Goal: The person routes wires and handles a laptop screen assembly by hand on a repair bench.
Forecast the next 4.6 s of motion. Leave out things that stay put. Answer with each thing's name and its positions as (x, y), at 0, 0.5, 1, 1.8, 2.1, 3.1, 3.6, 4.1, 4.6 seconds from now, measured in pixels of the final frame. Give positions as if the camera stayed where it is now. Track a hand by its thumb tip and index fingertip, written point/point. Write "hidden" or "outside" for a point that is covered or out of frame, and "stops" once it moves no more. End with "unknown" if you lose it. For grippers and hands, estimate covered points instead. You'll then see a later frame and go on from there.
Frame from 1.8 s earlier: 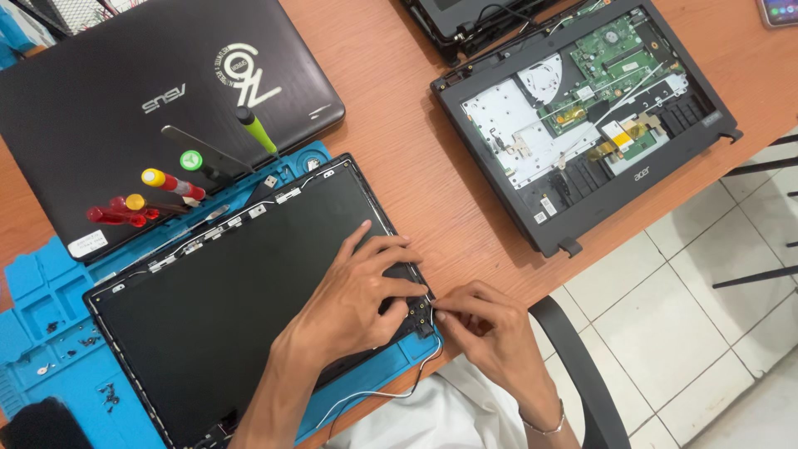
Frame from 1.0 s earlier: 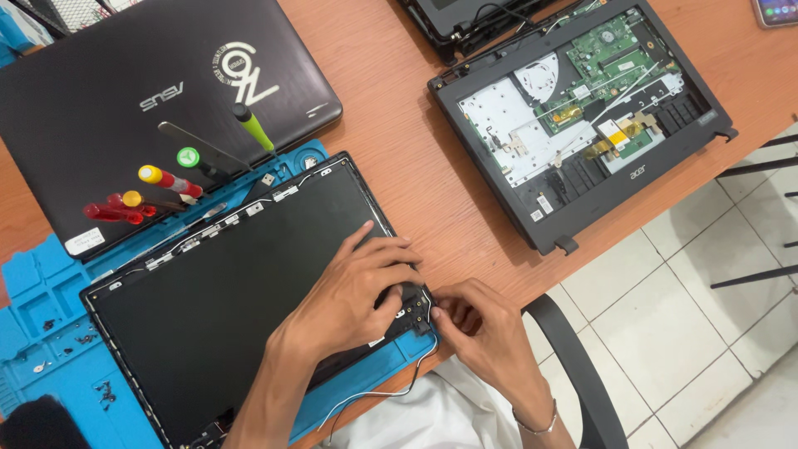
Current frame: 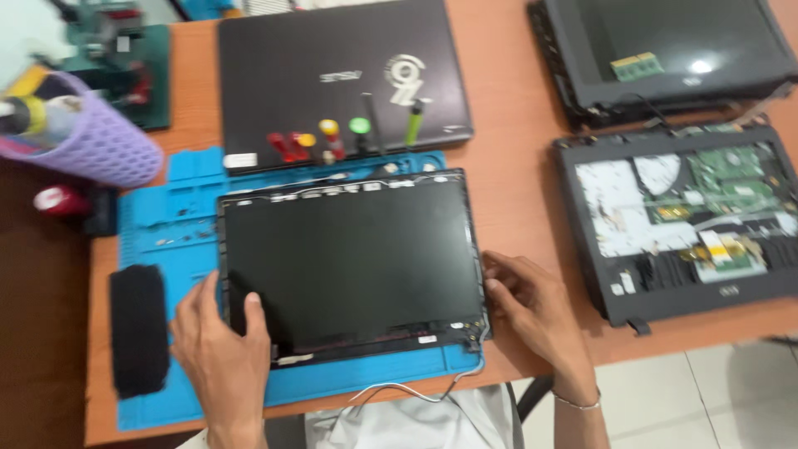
laptop screen assembly: (350, 266) (389, 274) (357, 255) (280, 249) stops
white and black antenna wires: (453, 380) (453, 380) (453, 380) (430, 330) (431, 315) (436, 284) (448, 281) (436, 266) (431, 269)
left hand: (253, 298)/(214, 276) (290, 294)/(264, 280) (255, 279)/(229, 266) (436, 346)/(426, 336) (436, 340)/(428, 335) (431, 297)/(421, 291) (436, 293)/(426, 282) (428, 293)/(426, 278) (426, 299)/(425, 277)
right hand: (490, 285)/(486, 256) (510, 285)/(511, 263) (481, 264)/(481, 242) (441, 286)/(435, 233) (443, 280)/(431, 238) (434, 268)/(428, 261) (437, 265)/(428, 256) (450, 259)/(431, 261) (470, 268)/(434, 265)

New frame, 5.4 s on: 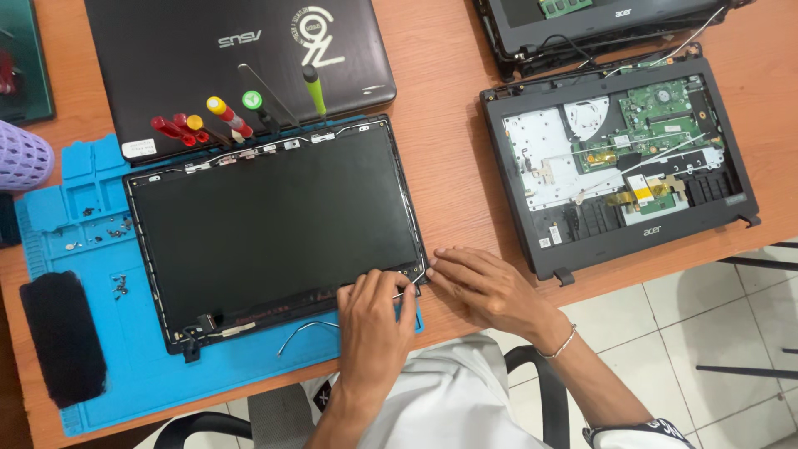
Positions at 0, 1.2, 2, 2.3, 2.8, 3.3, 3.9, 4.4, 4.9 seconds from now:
white and black antenna wires: (401, 293) (411, 281) (415, 276) (416, 274) (417, 270) (407, 281) (409, 280) (409, 283) (399, 287)
left hand: (414, 289)/(406, 288) (418, 283)/(411, 284) (415, 277)/(411, 278) (416, 278)/(413, 276) (417, 271)/(413, 271) (414, 290)/(407, 282) (387, 308)/(400, 287) (405, 299)/(403, 288) (389, 289)/(385, 290)
right hand: (447, 290)/(429, 270) (430, 271)/(426, 256) (431, 260)/(423, 250) (432, 262)/(428, 251) (429, 260)/(429, 246) (427, 266)/(424, 249) stops

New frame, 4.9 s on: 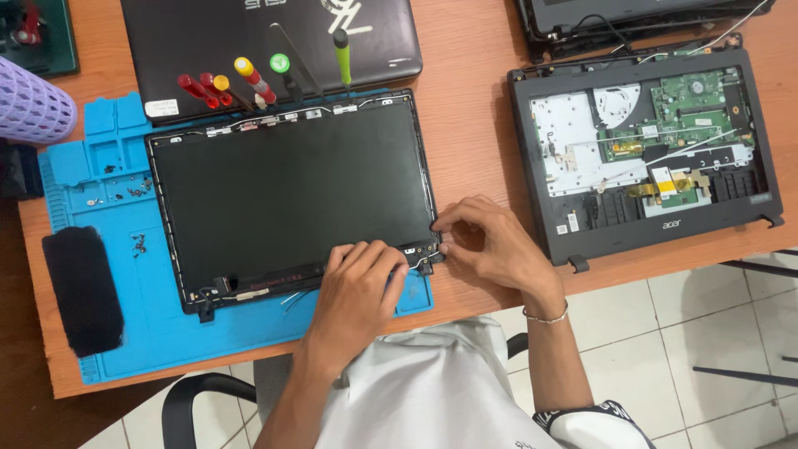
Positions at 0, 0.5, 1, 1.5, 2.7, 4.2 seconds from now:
left hand: (404, 268)/(400, 269) (413, 292)/(420, 284) (408, 283)/(414, 272) (399, 289)/(409, 273) (417, 275)/(423, 260) (421, 265)/(437, 244)
right hand: (442, 249)/(440, 230) (440, 248)/(437, 229) (446, 244)/(439, 230) (442, 248)/(439, 231) (450, 259)/(449, 249) (472, 278)/(449, 259)

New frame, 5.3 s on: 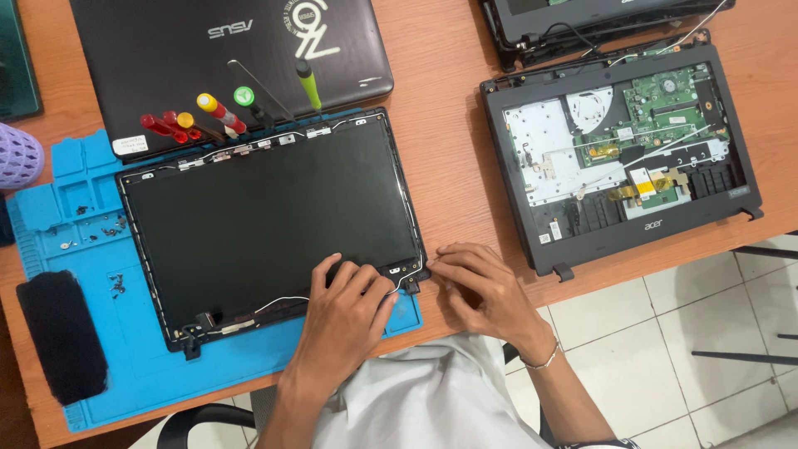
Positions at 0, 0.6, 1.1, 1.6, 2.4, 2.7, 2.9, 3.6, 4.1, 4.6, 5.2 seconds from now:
left hand: (393, 297)/(389, 291) (403, 293)/(393, 287) (398, 285)/(390, 289) (411, 287)/(399, 291) (404, 284)/(395, 289) (404, 283)/(395, 290) (406, 282)/(396, 289) (411, 279)/(401, 287) (417, 279)/(406, 284) (411, 296)/(403, 280) (402, 290)/(407, 279)
right hand: (452, 289)/(434, 265) (452, 294)/(427, 276) (450, 289)/(433, 273) (451, 290)/(433, 274) (458, 296)/(432, 276) (462, 297)/(435, 281) (459, 294)/(435, 280) (458, 294)/(441, 286) (459, 293)/(435, 273) stops

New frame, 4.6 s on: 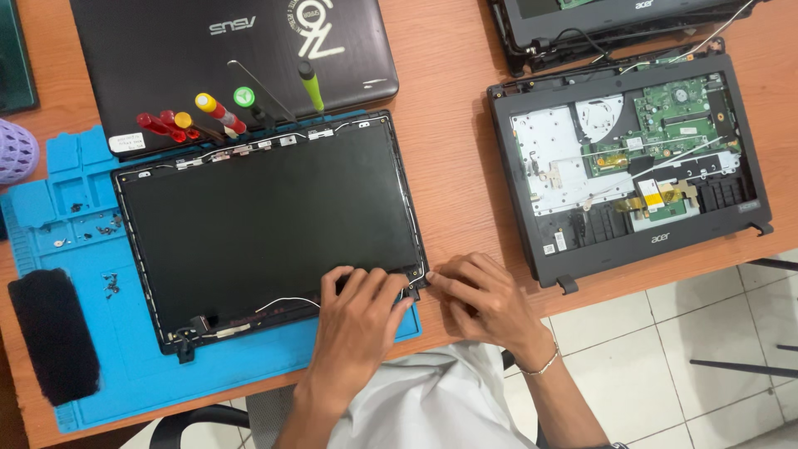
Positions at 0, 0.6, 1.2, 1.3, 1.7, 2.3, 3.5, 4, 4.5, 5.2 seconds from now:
white and black antenna wires: (405, 286) (409, 284) (411, 282) (411, 283) (409, 286) (406, 285) (400, 287) (402, 288) (398, 287) (384, 295)
left hand: (410, 303)/(402, 286) (400, 296)/(406, 286) (406, 294)/(410, 278) (403, 295)/(412, 277) (403, 295)/(417, 279) (402, 299)/(417, 274) (397, 299)/(419, 281) (400, 301)/(417, 280) (375, 303)/(387, 292) (363, 298)/(365, 292)

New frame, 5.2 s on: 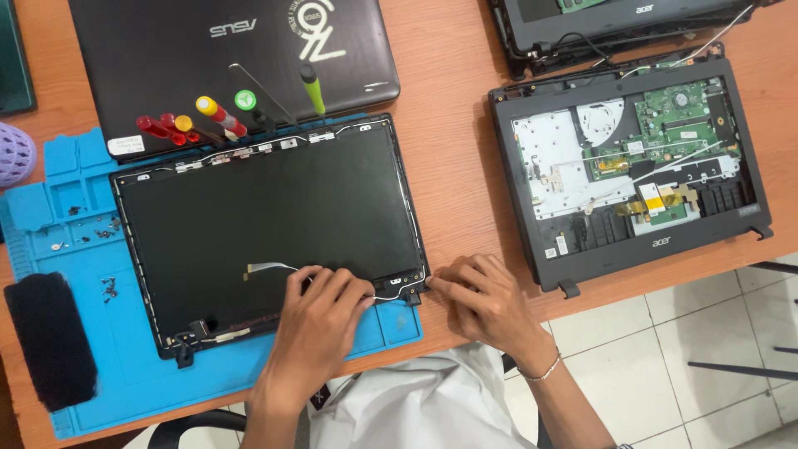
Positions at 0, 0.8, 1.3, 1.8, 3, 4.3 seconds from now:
white and black antenna wires: (387, 298) (374, 297) (377, 294) (398, 295) (404, 303) (402, 304)
left hand: (366, 301)/(368, 294) (337, 307)/(335, 298) (335, 302)/(338, 296) (411, 310)/(389, 299) (417, 308)/(400, 304) (414, 305)/(400, 308)

